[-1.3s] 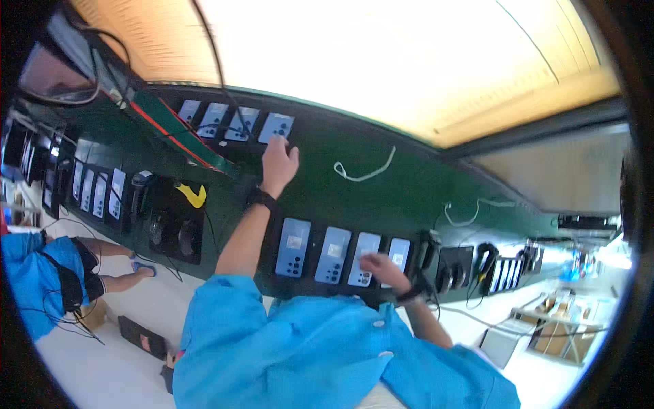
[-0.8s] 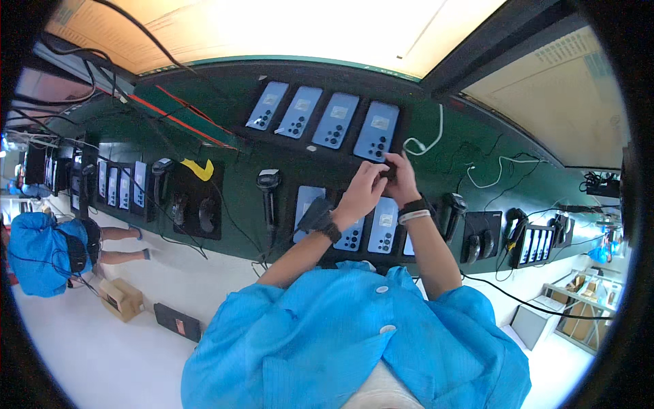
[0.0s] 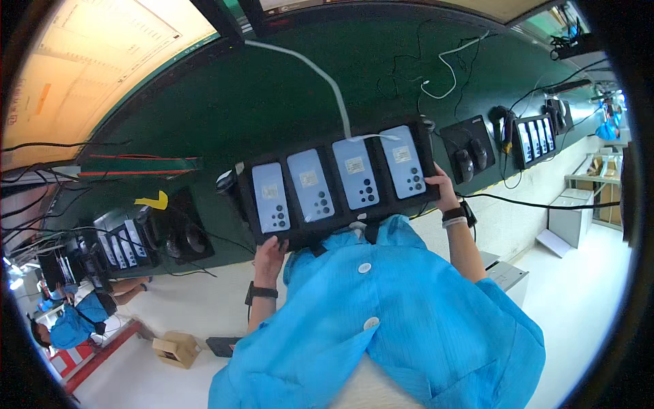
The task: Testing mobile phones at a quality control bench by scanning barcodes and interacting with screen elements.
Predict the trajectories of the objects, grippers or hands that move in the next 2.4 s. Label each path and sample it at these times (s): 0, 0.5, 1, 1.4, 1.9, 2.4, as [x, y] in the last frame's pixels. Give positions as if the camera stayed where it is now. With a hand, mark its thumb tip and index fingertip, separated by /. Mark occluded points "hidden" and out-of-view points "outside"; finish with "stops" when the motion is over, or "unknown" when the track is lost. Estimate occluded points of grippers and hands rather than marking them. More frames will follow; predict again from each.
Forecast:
black handheld barcode scanner: [418, 132] [420, 132] [413, 170] [416, 167] [419, 138] [420, 137]
left hand: [270, 236]/[274, 233] [367, 171]/[359, 157] [392, 157]/[379, 125] [390, 155]/[379, 124] [388, 168]/[380, 147] [389, 155]/[379, 141]
right hand: [429, 180]/[423, 162] [415, 143]/[421, 142] [412, 189]/[412, 187] [410, 187]/[413, 192] [415, 153]/[417, 153] [436, 92]/[432, 93]

